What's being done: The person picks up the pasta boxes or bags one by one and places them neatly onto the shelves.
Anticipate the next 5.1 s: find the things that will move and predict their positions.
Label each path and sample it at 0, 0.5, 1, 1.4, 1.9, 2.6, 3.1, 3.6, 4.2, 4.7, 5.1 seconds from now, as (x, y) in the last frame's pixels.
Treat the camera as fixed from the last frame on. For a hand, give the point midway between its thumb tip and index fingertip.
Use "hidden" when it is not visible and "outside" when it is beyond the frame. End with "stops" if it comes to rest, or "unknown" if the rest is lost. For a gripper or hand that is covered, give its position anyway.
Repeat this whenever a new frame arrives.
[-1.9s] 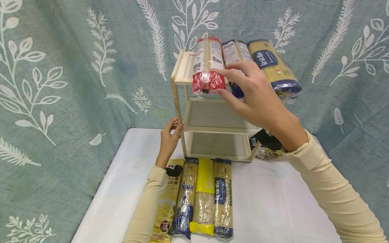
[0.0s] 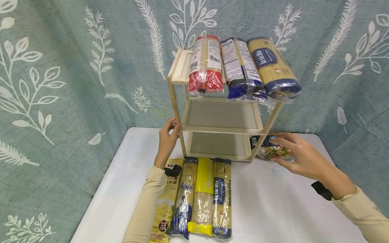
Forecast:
Agnesi tricolor fusilli bag: (273, 147) (271, 146) (270, 145) (270, 145) (274, 150) (277, 161) (277, 171) (275, 180) (275, 186) (281, 184) (279, 183)
right hand: (264, 151) (268, 147) (266, 145) (269, 147) (270, 153) (272, 164) (269, 171) (266, 181) (270, 187) (276, 185) (275, 183)

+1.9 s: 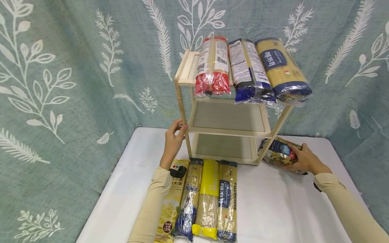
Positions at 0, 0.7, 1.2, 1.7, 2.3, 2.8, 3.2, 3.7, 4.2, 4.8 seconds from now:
Agnesi tricolor fusilli bag: (282, 154) (285, 165) (285, 175) (282, 184) (283, 192) (289, 190) (287, 189) (279, 185) (265, 176) (243, 155)
right hand: (278, 156) (280, 168) (277, 175) (273, 185) (277, 192) (284, 189) (283, 188) (277, 183) (270, 176) (256, 153)

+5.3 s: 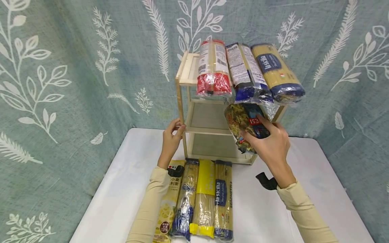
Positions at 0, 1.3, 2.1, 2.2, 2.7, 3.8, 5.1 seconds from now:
Agnesi tricolor fusilli bag: (248, 123) (246, 112) (245, 112) (245, 112) (246, 113) stops
right hand: (242, 123) (234, 108) (232, 108) (232, 109) (238, 111) (243, 133) (224, 180)

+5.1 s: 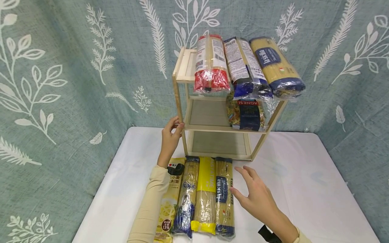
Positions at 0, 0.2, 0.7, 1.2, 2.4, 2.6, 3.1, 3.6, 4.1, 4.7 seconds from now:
La Sicilia spaghetti bag with navy label: (224, 196) (224, 196) (224, 196) (224, 194) (229, 193) (230, 192) (231, 190) (230, 187) (229, 184) (227, 171)
right hand: (224, 178) (221, 183) (214, 195) (210, 202) (218, 198) (219, 198) (221, 197) (221, 197) (222, 196) (220, 182)

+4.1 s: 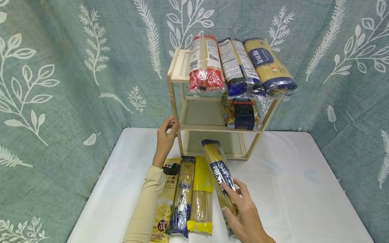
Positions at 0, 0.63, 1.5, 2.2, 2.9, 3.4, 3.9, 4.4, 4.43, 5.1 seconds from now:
La Sicilia spaghetti bag with navy label: (224, 182) (222, 169) (215, 143) (211, 122) (206, 113) stops
left hand: (171, 119) (171, 119) (170, 120) (171, 120) (171, 120) (172, 120) (171, 120) (169, 123) (169, 124) (162, 150)
right hand: (218, 194) (215, 180) (209, 151) (202, 127) (194, 114) (191, 116) (190, 113) (209, 113) (211, 113) (262, 106)

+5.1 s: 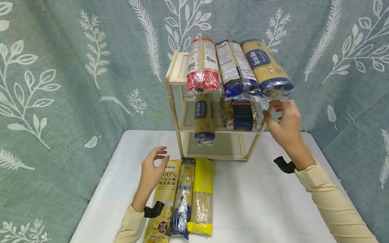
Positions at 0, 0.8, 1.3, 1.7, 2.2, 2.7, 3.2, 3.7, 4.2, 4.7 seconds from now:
bright yellow and clear spaghetti bag: (202, 196) (202, 196) (202, 196) (205, 195) (205, 195) (208, 195) (210, 195) (212, 190) (215, 180) (220, 171)
left hand: (162, 151) (194, 193) (207, 211) (211, 209) (209, 204) (208, 204) (208, 206) (211, 197) (213, 188) (216, 177)

